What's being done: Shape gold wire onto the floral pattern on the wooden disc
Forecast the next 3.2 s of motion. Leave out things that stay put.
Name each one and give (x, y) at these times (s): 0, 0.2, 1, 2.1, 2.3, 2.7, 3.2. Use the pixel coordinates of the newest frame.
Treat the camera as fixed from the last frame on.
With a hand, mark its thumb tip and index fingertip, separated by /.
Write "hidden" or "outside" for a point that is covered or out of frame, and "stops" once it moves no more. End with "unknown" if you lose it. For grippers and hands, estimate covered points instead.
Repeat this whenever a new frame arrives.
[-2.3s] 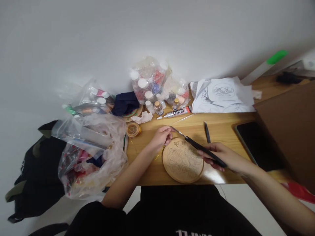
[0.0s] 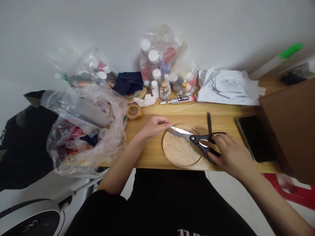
black-handled scissors: (196, 140) (195, 140) (234, 130) (230, 138) stops
left hand: (175, 126)/(171, 128) (174, 125)/(171, 128) (157, 121)/(157, 121) (159, 112)/(162, 109) (163, 105)/(164, 104) (170, 107)/(169, 104) (172, 105)/(174, 106)
right hand: (207, 147)/(209, 142) (207, 149)/(209, 143) (229, 143)/(235, 145) (201, 108)/(201, 107) (199, 102)/(197, 105) (190, 106)/(191, 104) (191, 103)/(187, 108)

